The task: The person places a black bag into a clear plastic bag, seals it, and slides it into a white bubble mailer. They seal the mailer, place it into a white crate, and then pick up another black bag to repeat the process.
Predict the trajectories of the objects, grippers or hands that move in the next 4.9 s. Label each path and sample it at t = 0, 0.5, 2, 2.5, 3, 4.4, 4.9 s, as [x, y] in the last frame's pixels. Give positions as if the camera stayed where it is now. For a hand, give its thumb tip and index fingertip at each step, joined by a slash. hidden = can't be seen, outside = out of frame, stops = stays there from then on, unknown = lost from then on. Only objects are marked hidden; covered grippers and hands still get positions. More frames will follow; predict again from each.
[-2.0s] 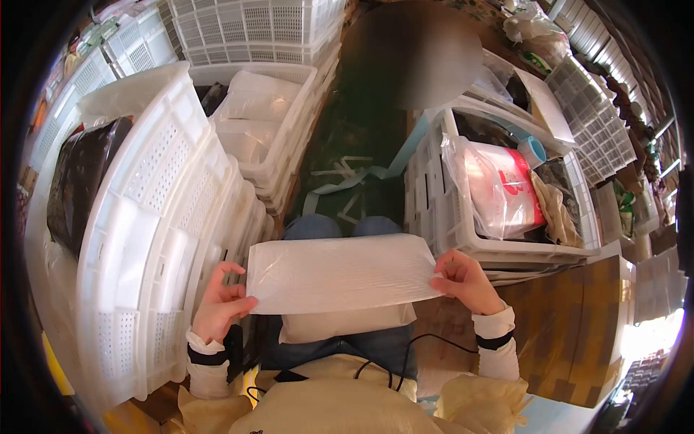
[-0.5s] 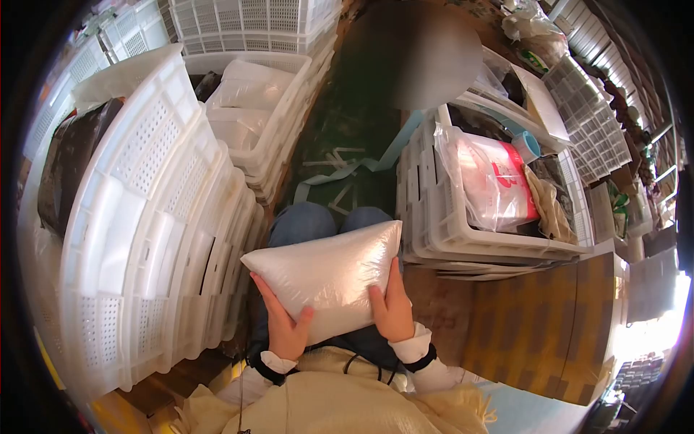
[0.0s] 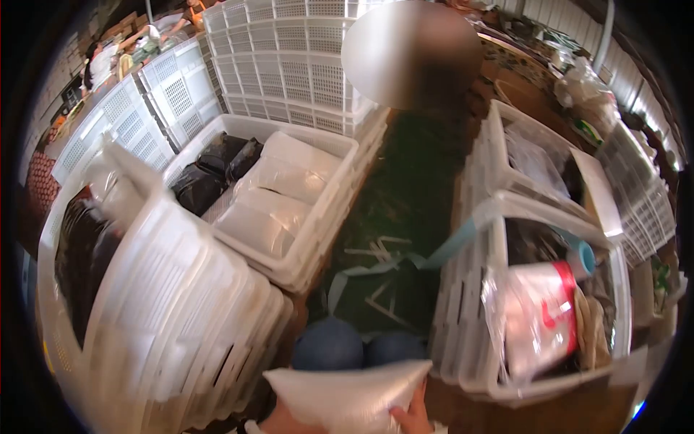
white bubble mailer: [347, 399] [322, 349] [212, 28] [223, 121] [203, 176] [202, 189] [202, 189]
left hand: [327, 425]/[312, 385] [328, 372]/[320, 333] [130, 48]/[171, 58] [193, 103]/[192, 132] [175, 162]/[180, 189] [231, 154]/[226, 181] [233, 160]/[233, 188]
right hand: [388, 408]/[415, 375] [437, 339]/[435, 344] outside/[258, 12] [260, 96]/[258, 118] [226, 172]/[230, 169] [241, 145]/[259, 147] [242, 147]/[260, 146]

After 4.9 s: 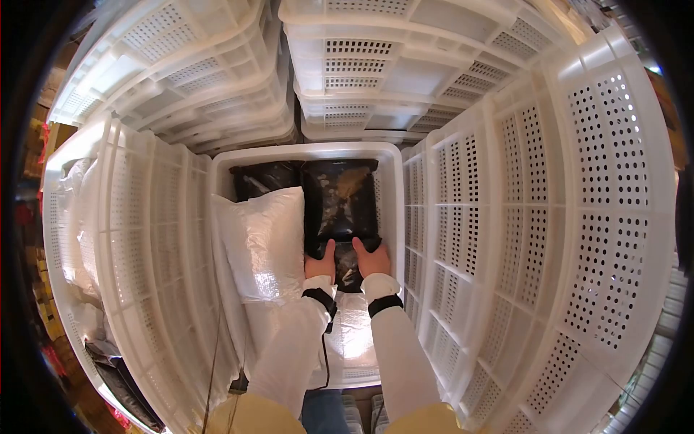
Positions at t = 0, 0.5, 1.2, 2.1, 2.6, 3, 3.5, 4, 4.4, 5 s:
black bag: [347, 266] [350, 275] hidden hidden outside outside outside [261, 430] [243, 429] outside
left hand: [331, 240]/[305, 248] [337, 264]/[302, 254] unknown
right hand: [355, 241]/[377, 246] [368, 266]/[382, 264] unknown

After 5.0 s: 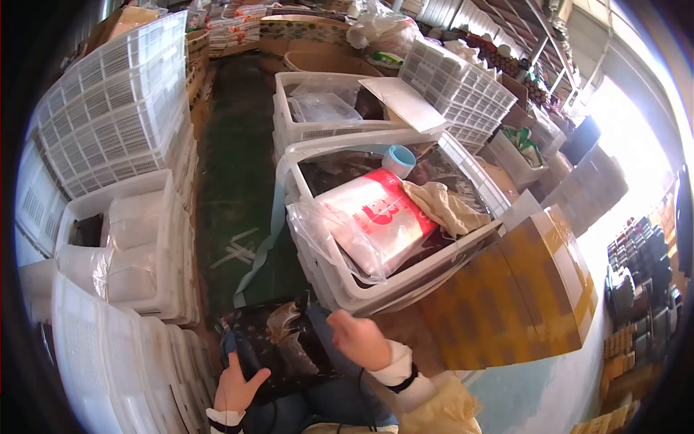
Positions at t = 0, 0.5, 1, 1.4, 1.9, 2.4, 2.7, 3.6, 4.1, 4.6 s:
black bag: [280, 347] [275, 350] [249, 361] [261, 345] [278, 359] [270, 340] [268, 348] [288, 368] [272, 357] [286, 350]
beige cloth: [445, 207] [443, 197] [279, 331] [317, 347] [261, 306] [298, 366] [308, 335] [300, 314] [315, 356] [356, 325]
left hand: [269, 371]/[235, 354] outside/[225, 417] [270, 369]/[228, 342] [274, 365]/[229, 337] [274, 366]/[239, 335] [226, 354]/[233, 332] [276, 358]/[238, 332] [246, 369]/[250, 351] [239, 357]/[247, 345] [258, 341]/[225, 326]
right hand: [332, 327]/[333, 323] [447, 205]/[457, 209] [283, 369]/[271, 335] [317, 384]/[317, 354] [244, 333]/[234, 306] [287, 399]/[266, 384] [310, 362]/[317, 330] [311, 364]/[285, 367] [301, 357]/[292, 345] [360, 333]/[357, 319]

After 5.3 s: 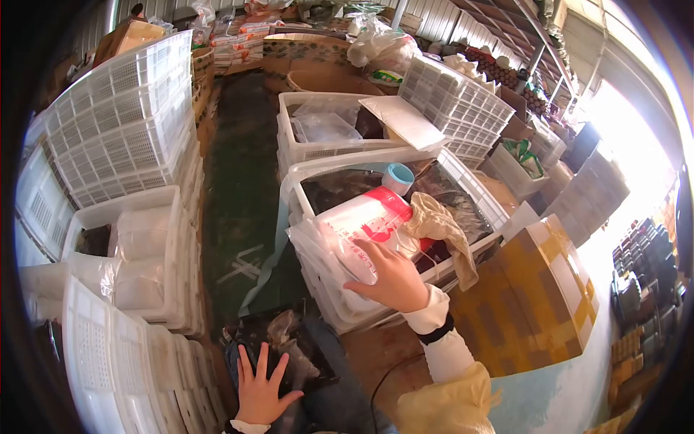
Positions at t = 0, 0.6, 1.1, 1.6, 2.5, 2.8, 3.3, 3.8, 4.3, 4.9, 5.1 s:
blue label backing strip: [283, 214] [283, 214] [283, 214] [284, 212] [286, 210] [271, 226] [270, 228] [270, 213] stops
white printed label: hidden hidden hidden hidden [280, 193] [270, 208] [271, 206] [297, 169] [274, 328] [277, 346] [278, 344]
left hand: [302, 395]/[284, 358] [284, 399]/[264, 370] [274, 394]/[264, 376] unknown
right hand: [363, 271]/[360, 246] [356, 264]/[354, 253] [371, 218]/[372, 215] unknown

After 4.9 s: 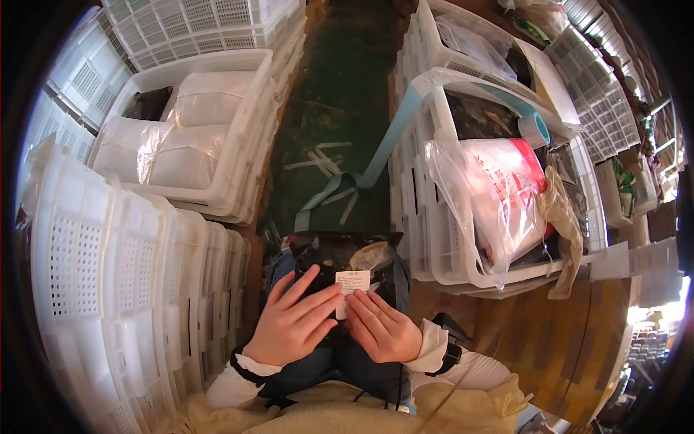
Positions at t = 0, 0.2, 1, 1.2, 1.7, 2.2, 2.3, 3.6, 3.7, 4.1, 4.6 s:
clear plastic zip bag: hidden hidden hidden hidden hidden hidden hidden [415, 220] [363, 175] [259, 218] [294, 234]
left hand: [328, 317]/[335, 295] [342, 307]/[343, 269] [348, 317]/[353, 286] [342, 304]/[347, 269] [363, 331]/[373, 295] [340, 376]/[347, 351] [323, 370]/[331, 353] [337, 234]/[329, 206] [288, 203]/[282, 204] [249, 181]/[264, 184] [299, 253]/[295, 226]

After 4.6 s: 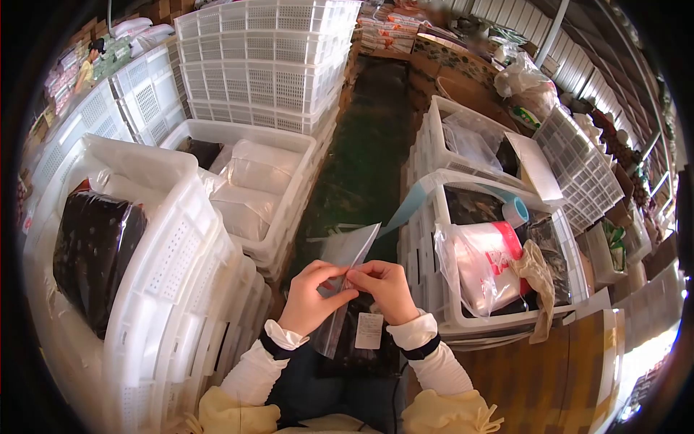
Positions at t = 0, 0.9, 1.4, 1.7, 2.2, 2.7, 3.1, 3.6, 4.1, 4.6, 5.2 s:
black bag: [358, 339] [358, 339] [358, 339] [358, 339] [358, 339] [358, 339] [359, 334] [353, 349] [423, 344] [565, 358] [621, 395]
white printed label: [369, 331] [369, 331] [369, 331] [369, 331] [369, 331] [369, 331] [365, 333] [353, 350] [431, 386] outside hidden
clear plastic zip bag: [344, 277] [354, 266] [369, 248] [367, 209] [371, 235] [345, 226] [337, 264] [339, 274] [344, 296] outside outside
left hand: [346, 288]/[346, 271] [311, 255]/[307, 247] [373, 176]/[391, 155] [319, 146]/[319, 139] [309, 223]/[336, 225] [287, 229]/[307, 200] [314, 314]/[304, 269] [311, 318]/[314, 272] [307, 270]/[335, 254] [433, 362]/[476, 304] outside/[452, 359]
right hand: [353, 274]/[349, 275] [388, 275]/[394, 280] [383, 244]/[376, 210] [395, 257]/[398, 229] [422, 234]/[422, 233] [404, 280]/[429, 252] [381, 321]/[395, 305] [381, 342]/[375, 329] [481, 381]/[478, 347] [600, 401]/[615, 352] unknown

